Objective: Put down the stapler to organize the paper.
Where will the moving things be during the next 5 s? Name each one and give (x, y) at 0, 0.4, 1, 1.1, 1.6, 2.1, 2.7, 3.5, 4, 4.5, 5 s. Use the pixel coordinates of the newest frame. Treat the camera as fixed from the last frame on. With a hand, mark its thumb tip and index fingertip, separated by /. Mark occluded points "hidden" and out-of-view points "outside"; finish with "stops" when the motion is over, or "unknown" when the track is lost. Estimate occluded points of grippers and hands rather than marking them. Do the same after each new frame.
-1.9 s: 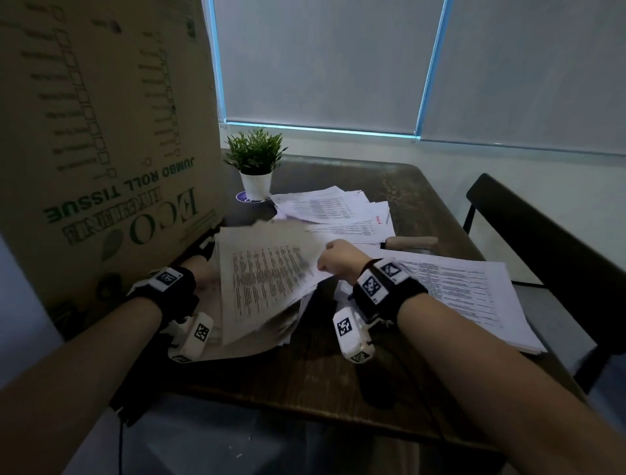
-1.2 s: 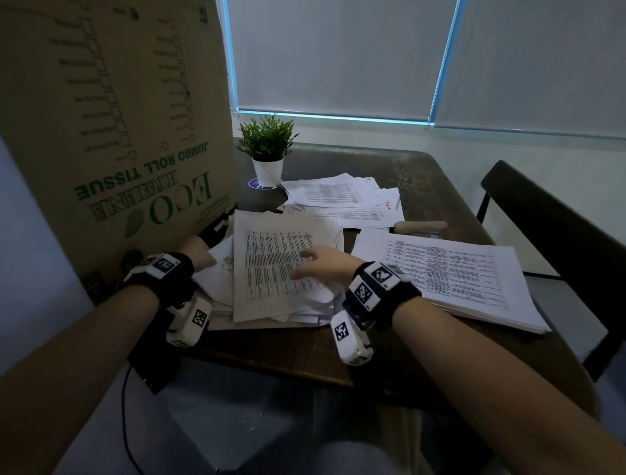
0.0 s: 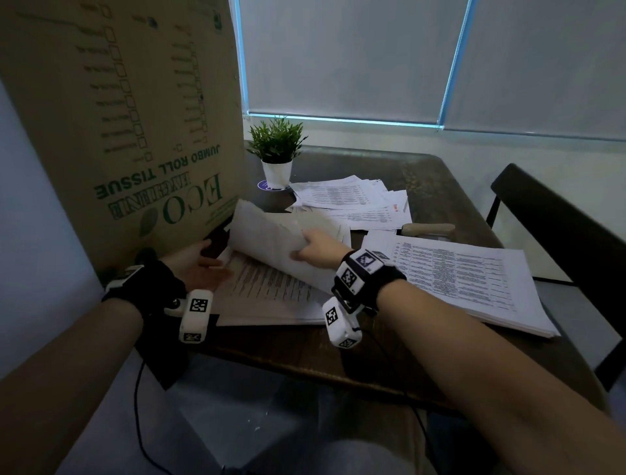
bunch of printed papers: (282, 250) (272, 259) (317, 196) (333, 199) (391, 245) (419, 205) (467, 193) (468, 215) (371, 210) (278, 259) (278, 261)
left hand: (212, 241)/(219, 265) (232, 262)/(231, 256) (293, 205)/(287, 198) (308, 200)/(308, 196) (382, 237)/(370, 230) (295, 190)/(312, 191) (390, 179)/(386, 169) (397, 177)/(392, 170) (330, 190)/(352, 210) (244, 261)/(250, 259) (235, 253)/(251, 254)
right hand: (289, 254)/(296, 247) (287, 242)/(293, 227) (387, 203)/(389, 212) (407, 218)/(406, 221) (440, 252)/(427, 252) (499, 209)/(487, 200) (567, 205)/(560, 192) (559, 206)/(559, 200) (415, 239)/(410, 231) (299, 305)/(275, 253) (277, 288)/(285, 293)

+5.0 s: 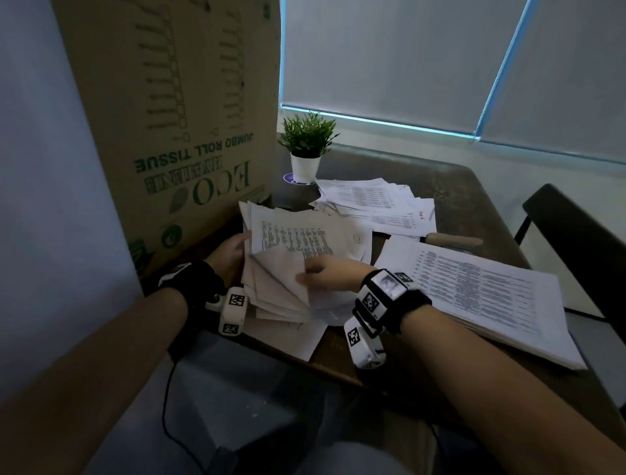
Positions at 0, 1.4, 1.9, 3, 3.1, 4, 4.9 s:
bunch of printed papers: (298, 253) (310, 250) (310, 249) (354, 161) (410, 130) (550, 178) (553, 242)
left hand: (258, 240)/(273, 243) (283, 256)/(284, 241) (282, 258)/(283, 239) (284, 150)/(292, 128) (311, 130)/(317, 102) (455, 179)/(458, 172) (420, 211)/(426, 195)
right hand: (295, 279)/(303, 286) (278, 245)/(290, 248) (283, 265)/(286, 260) (402, 182)/(432, 191) (425, 168)/(440, 176) (553, 228)/(578, 225) (578, 260)/(571, 252)

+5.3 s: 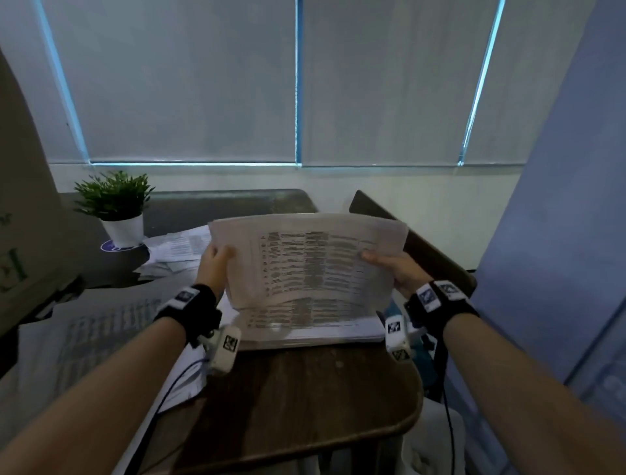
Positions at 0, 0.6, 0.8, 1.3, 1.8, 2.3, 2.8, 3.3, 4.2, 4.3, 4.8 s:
bunch of printed papers: (308, 266) (307, 263) (308, 262) (310, 255) (295, 257) (294, 263) (253, 330) stops
thin bunch of printed sheets: (93, 338) (93, 338) (93, 338) (93, 338) (93, 338) (93, 338) (93, 338) (51, 373) outside outside (43, 232)
left hand: (235, 248)/(236, 239) (238, 232)/(222, 191) (235, 227)/(242, 209) (243, 235)/(247, 228) (221, 263)/(229, 250) (225, 271)/(222, 267) (141, 288)/(138, 296) (52, 365)/(24, 376) (5, 257)/outside (41, 269)/(19, 245) (74, 244)/(82, 257)
right hand: (362, 254)/(360, 249) (365, 221)/(379, 182) (369, 217)/(363, 195) (355, 232)/(357, 235) (343, 258)/(344, 251) (348, 263)/(351, 258) (283, 277)/(282, 272) (131, 359)/(145, 348) (135, 272)/(146, 251) (142, 284)/(156, 268) (200, 266)/(202, 266)

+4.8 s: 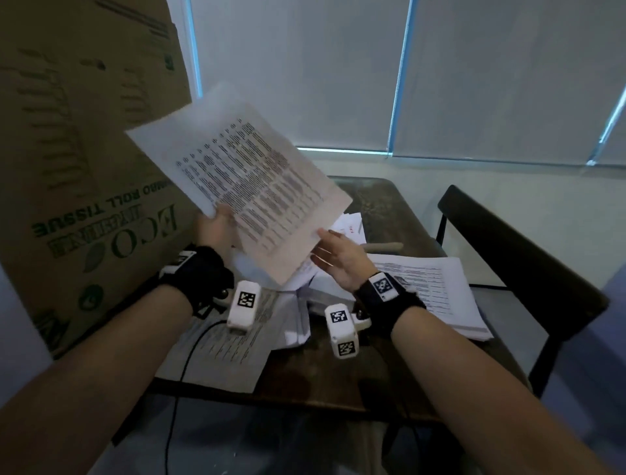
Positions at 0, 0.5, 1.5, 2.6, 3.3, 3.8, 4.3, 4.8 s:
thin bunch of printed sheets: (245, 184) (401, 253) (401, 281) (401, 281) (401, 281) (401, 281) hidden hidden
loose bunch of printed sheets: (240, 338) (255, 311) (282, 264) (238, 287) (233, 256) (253, 242) (278, 166) (377, 269)
left hand: (225, 203)/(229, 215) (316, 254)/(312, 241) (277, 281)/(240, 271) (206, 284)/(183, 282) (199, 262)/(193, 252) (232, 223)/(225, 215) (245, 161)/(243, 181) (342, 255)/(343, 261)
right hand: (316, 235)/(317, 236) (451, 273)/(454, 267) (314, 283)/(336, 266) (242, 289)/(247, 289) (262, 274)/(276, 256) (280, 231)/(288, 218) (361, 217)/(362, 221) (425, 249)/(429, 268)

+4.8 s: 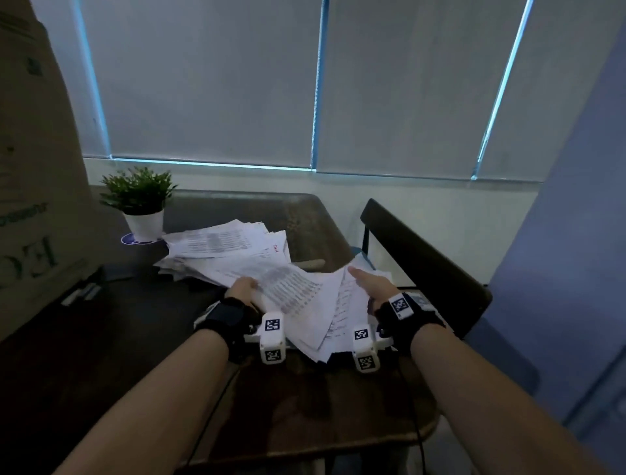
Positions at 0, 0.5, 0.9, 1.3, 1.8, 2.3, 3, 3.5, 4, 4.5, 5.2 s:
loose bunch of printed sheets: (293, 294) (279, 279) (283, 232) (338, 270) (334, 231) (328, 244) (324, 265) (317, 303) (318, 305) (317, 304) hidden
thick stack of printed papers: (377, 309) (377, 309) (377, 309) (377, 309) (377, 309) (377, 309) (377, 309) (377, 309) (377, 309) (377, 309) (322, 311)
left hand: (261, 279)/(263, 285) (264, 281)/(259, 277) (291, 254)/(280, 245) (275, 250)/(290, 256) (263, 236)/(257, 221) (264, 241)/(263, 234) (256, 250)/(250, 242) (263, 303)/(247, 306) (266, 304)/(248, 309) (263, 304)/(240, 303) (253, 293)/(256, 293)
right hand: (343, 266)/(349, 283) (304, 278)/(302, 281) (336, 242)/(329, 246) (372, 268)/(369, 266) (404, 238)/(403, 229) (384, 239)/(383, 238) (378, 259)/(393, 255) (371, 306)/(387, 311) (397, 295)/(397, 302) (462, 214)/(454, 212) (389, 290)/(389, 295)

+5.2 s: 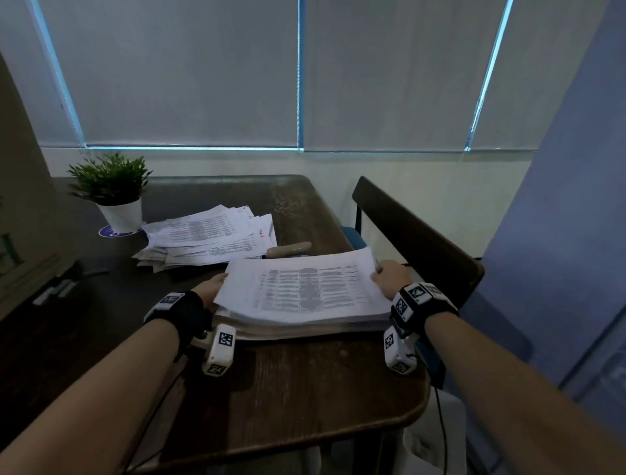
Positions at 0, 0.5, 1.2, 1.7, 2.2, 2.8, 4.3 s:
thick stack of printed papers: (303, 297) (304, 287) (292, 270) (285, 263) (293, 249) (297, 255) (305, 236)
left hand: (235, 281)/(240, 281) (244, 291)/(237, 270) (227, 250)/(217, 237) (216, 243)/(211, 229) (217, 247)/(220, 219) (221, 247)/(218, 234) (201, 217)/(231, 235)
right hand: (377, 270)/(378, 275) (346, 277)/(362, 289) (358, 245)/(357, 235) (350, 240)/(353, 233) (351, 234)/(357, 227) (357, 235)/(360, 233) (348, 248)/(344, 246)

